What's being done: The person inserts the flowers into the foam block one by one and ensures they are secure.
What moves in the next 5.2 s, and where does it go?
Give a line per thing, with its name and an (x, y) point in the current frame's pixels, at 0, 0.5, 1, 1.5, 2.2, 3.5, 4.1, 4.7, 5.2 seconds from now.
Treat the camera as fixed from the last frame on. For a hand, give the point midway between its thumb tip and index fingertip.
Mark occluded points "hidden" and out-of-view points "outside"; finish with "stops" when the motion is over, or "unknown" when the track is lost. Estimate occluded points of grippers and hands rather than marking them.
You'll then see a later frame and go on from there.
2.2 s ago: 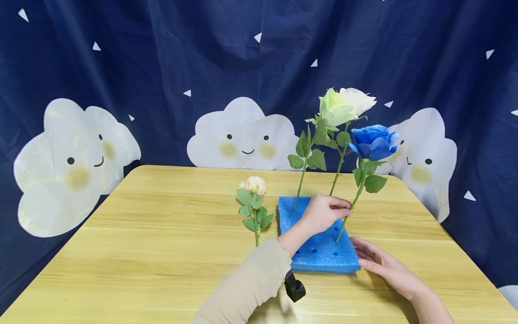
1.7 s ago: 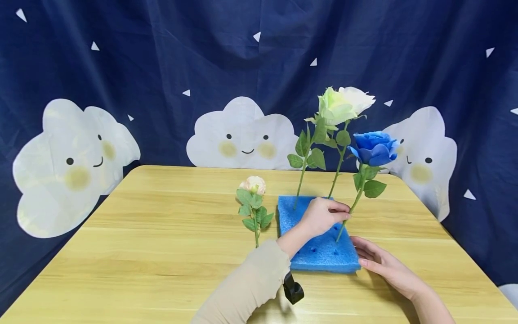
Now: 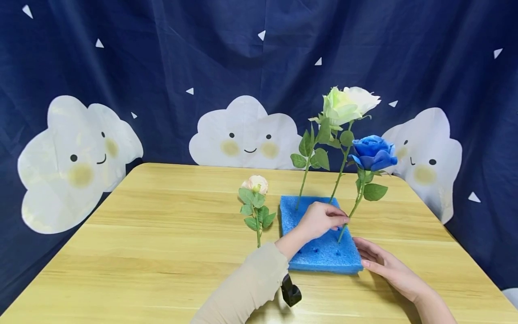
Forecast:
peach rose: (257, 221) (257, 221) (257, 221) (257, 221) (257, 221) (262, 223) (266, 225) stops
left hand: (349, 220) (331, 212) (298, 211) (272, 221) (255, 240) (260, 238) (260, 240) (260, 244) (260, 247)

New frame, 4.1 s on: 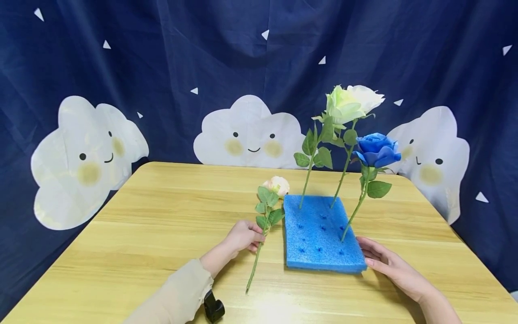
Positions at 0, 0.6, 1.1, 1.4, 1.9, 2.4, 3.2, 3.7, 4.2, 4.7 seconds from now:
peach rose: (268, 222) (268, 224) (269, 222) (266, 217) (262, 204) (257, 178) (290, 157) (314, 157) (324, 168) (325, 170)
left hand: (263, 239) (264, 242) (263, 246) (262, 240) (260, 227) (261, 213) (287, 205) (309, 206) (312, 212) (314, 212)

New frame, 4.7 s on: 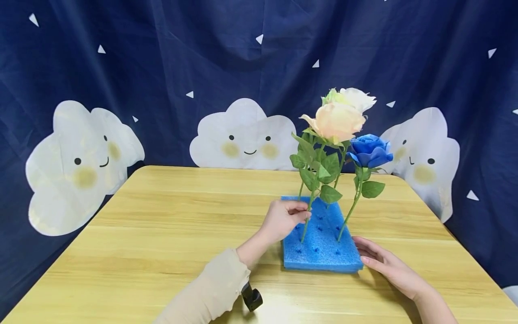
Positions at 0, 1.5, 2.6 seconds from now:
left hand: (310, 213) (307, 212) (308, 223)

